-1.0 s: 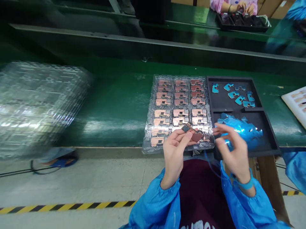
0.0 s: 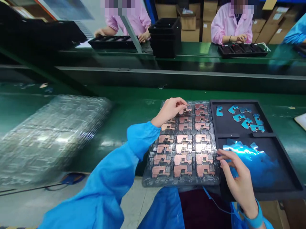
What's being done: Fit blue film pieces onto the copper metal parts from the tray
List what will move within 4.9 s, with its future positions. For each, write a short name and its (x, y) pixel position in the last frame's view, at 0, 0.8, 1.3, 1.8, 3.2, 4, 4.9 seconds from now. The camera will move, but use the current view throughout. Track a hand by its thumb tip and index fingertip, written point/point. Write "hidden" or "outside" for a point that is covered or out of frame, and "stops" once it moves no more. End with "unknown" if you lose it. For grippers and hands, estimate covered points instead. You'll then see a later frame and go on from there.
copper metal part: (161, 87) (161, 87) (166, 84) (181, 109) (199, 164) (201, 169) (190, 155)
blue film piece: hidden hidden hidden (180, 107) (200, 162) (201, 176) (201, 175)
left hand: (185, 106)/(187, 107) (184, 109)/(186, 110) (169, 86)/(167, 83) (182, 114)/(180, 112) (199, 166)/(201, 166) (199, 166)/(198, 156) (187, 150)/(190, 145)

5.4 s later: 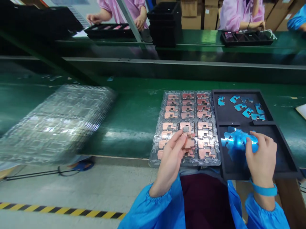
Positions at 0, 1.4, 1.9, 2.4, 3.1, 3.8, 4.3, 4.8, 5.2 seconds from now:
copper metal part: (187, 135) (187, 102) stops
copper metal part: (110, 79) (110, 79) (128, 81) (150, 83) (202, 137) (205, 147) (204, 149) (199, 144) (195, 138)
blue film piece: hidden hidden hidden (153, 89) (201, 136) (203, 147) (202, 150) (198, 148) (203, 154)
left hand: (185, 135)/(186, 133) (188, 107)/(191, 103) unknown

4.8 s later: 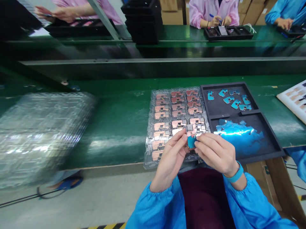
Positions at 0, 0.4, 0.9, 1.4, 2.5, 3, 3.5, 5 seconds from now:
copper metal part: (191, 138) (186, 133) (182, 133) (198, 135) (179, 106) stops
copper metal part: (236, 104) (236, 104) (236, 104) (236, 104) (236, 104) (236, 104) (236, 104) (203, 130)
blue film piece: (191, 142) (197, 148) (241, 131) hidden hidden hidden hidden hidden
left hand: (188, 134)/(187, 131) (184, 130)/(184, 127) (180, 129)/(178, 130) (196, 139)/(194, 132) (175, 110)/(179, 107) (169, 109)/(175, 111) (171, 109)/(176, 113) (200, 135)/(197, 131)
right hand: (198, 149)/(191, 148) (201, 155)/(197, 156) (239, 128)/(240, 122) (199, 133)/(201, 135) (256, 105)/(255, 95) (248, 103)/(248, 99) (248, 106)/(247, 102) (200, 135)/(204, 127)

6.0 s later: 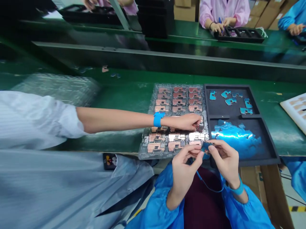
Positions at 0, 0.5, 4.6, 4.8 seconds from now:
copper metal part: (206, 150) (206, 150) (199, 147) (191, 149)
blue film piece: (206, 148) (206, 149) (194, 148) (188, 149)
left hand: (201, 152)/(201, 149) (202, 152)/(200, 149) (190, 155)/(194, 147) (187, 152)/(188, 148)
right hand: (209, 146)/(207, 145) (208, 144)/(206, 146) (195, 146)/(195, 147) (194, 145)/(190, 146)

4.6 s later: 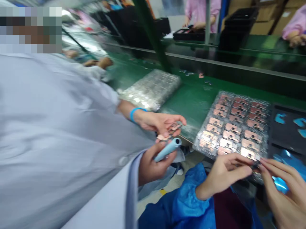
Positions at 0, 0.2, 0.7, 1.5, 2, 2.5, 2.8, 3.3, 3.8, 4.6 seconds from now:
copper metal part: (256, 167) (249, 164) (246, 167) (243, 163) (238, 150) (235, 144) (241, 151) (253, 158) (259, 145) (233, 115)
blue film piece: (256, 166) (249, 163) (245, 170) (242, 166) (249, 170) (299, 196) hidden hidden hidden hidden
left hand: (256, 172)/(251, 164) (249, 166)/(245, 161) (245, 162)/(239, 158) (243, 156)/(240, 155) (236, 145)/(238, 145) (233, 141)/(233, 139) (244, 145)/(237, 145) (258, 168)/(249, 152) (250, 151)/(262, 140) (229, 119)/(234, 119)
right hand: (256, 164)/(258, 165) (257, 163)/(255, 162) (253, 168)/(248, 163) (247, 173)/(246, 169) (252, 181)/(248, 179) (291, 189)/(291, 188) outside (263, 156)/(258, 158) (263, 146)/(258, 146) outside

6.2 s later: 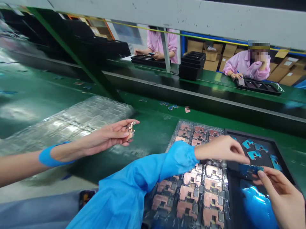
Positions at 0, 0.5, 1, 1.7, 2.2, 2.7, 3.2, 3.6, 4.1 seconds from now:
copper metal part: (251, 172) (263, 185) (268, 189) hidden hidden (253, 197) (225, 217) (226, 221) (224, 221)
copper metal part: (187, 109) (192, 110) (191, 120) (187, 127) stops
stack of clear plastic trays: (69, 130) (69, 130) (69, 130) (69, 130) (85, 126) (109, 136) (126, 162) stops
left hand: (249, 159)/(242, 157) (196, 109)/(192, 107) (186, 123)/(191, 120) (181, 128)/(186, 125) (128, 134)/(136, 144) (130, 153)/(128, 142) (218, 221)/(215, 199) (225, 220)/(218, 209) (224, 220)/(216, 211)
right hand: (257, 172)/(260, 171) (269, 189)/(273, 186) (275, 191)/(278, 190) unknown

